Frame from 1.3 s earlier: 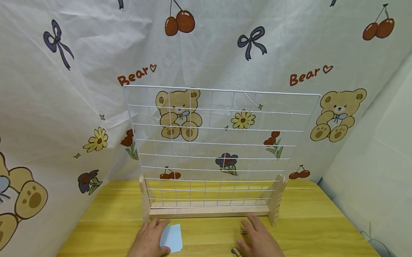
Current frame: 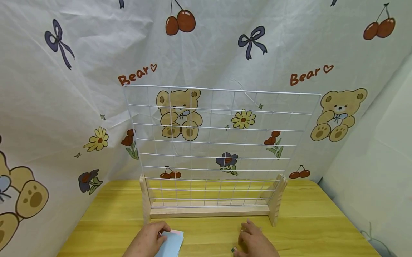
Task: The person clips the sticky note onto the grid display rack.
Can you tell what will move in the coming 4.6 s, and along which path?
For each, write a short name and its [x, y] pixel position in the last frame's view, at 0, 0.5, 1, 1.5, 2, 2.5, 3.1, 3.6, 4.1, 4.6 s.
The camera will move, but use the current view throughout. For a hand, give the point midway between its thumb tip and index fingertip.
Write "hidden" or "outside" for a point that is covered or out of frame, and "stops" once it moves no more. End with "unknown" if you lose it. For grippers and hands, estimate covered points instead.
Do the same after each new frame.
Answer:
light blue sticky note: [170, 244] [171, 244] [173, 244] [174, 243] [174, 242] [174, 241] [174, 240] [172, 237] [169, 231] [168, 224]
wooden clip with green decoration: [234, 250] [234, 250] [235, 251] [235, 251] [234, 246] [235, 245] [235, 243] [235, 244] [235, 241] [235, 239]
pink sticky note: [177, 232] [165, 245] stops
left hand: [171, 237] [172, 236] [174, 236] [175, 235] [174, 234] [175, 233] [175, 233] [174, 228] [170, 221] [167, 214]
right hand: [239, 253] [239, 255] [239, 255] [240, 255] [238, 251] [236, 249] [235, 248] [235, 250] [235, 246] [234, 243]

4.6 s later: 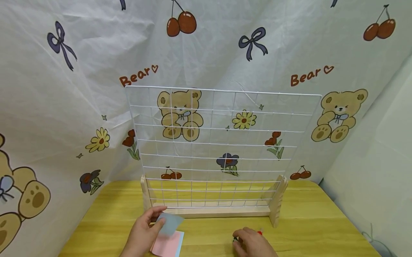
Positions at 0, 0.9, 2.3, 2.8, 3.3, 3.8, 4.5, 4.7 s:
light blue sticky note: [169, 225] [172, 222] [175, 217] [180, 210] [184, 206] [185, 205] [185, 199] [185, 199]
left hand: [168, 214] [166, 215] [168, 213] [172, 207] [177, 202] [178, 200] [178, 196] [178, 196]
right hand: [235, 244] [237, 240] [235, 234] stops

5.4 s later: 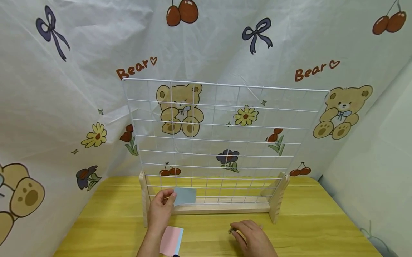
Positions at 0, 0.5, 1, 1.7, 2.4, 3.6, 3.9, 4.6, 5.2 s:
wooden clip with green decoration: [232, 231] [230, 228] [227, 225] [214, 211] [200, 195] [189, 186] stops
right hand: [234, 232] [232, 231] [230, 227] [218, 213] [204, 197] [192, 188] stops

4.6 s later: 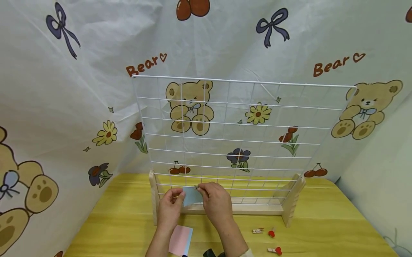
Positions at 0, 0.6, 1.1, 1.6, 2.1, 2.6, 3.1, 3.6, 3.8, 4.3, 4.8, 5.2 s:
left hand: [186, 193] [187, 193] [187, 192] [185, 192] [185, 192] [188, 192] [189, 192] [187, 195] [186, 194] [188, 196] [190, 208] [190, 216]
right hand: [200, 188] [200, 187] [202, 187] [204, 186] [206, 186] [208, 191] [216, 202] [224, 211] [227, 213] [238, 220] [244, 223] [250, 226]

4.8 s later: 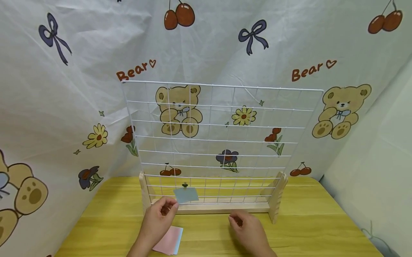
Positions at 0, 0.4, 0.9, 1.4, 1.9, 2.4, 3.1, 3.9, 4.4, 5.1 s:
light blue sticky note: [178, 241] [178, 241] [178, 241] [178, 241] [178, 241] [176, 246] [176, 246] [176, 248] [175, 249] [172, 247]
left hand: [180, 206] [179, 215] [177, 221] [163, 231] [161, 234] [160, 232] [160, 229] stops
right hand: [232, 220] [237, 222] [244, 220] [253, 220] [264, 217] [266, 217] [263, 220] [255, 223] [250, 229] [250, 233]

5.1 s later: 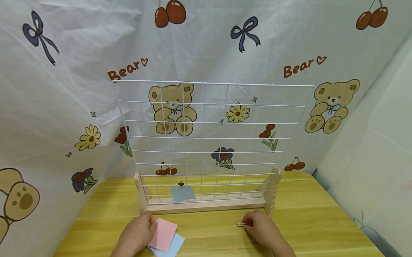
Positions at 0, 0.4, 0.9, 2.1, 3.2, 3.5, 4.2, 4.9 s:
pink sticky note: [163, 235] [162, 233] [164, 231] [169, 225] [175, 218] [176, 216] [178, 215] [184, 213]
wooden clip with red decoration: [241, 224] [241, 221] [241, 215] stops
left hand: [157, 226] [157, 225] [158, 224] [162, 217] [169, 215] [170, 215] [172, 215] [178, 215]
right hand: [246, 228] [244, 226] [245, 219] [244, 216] stops

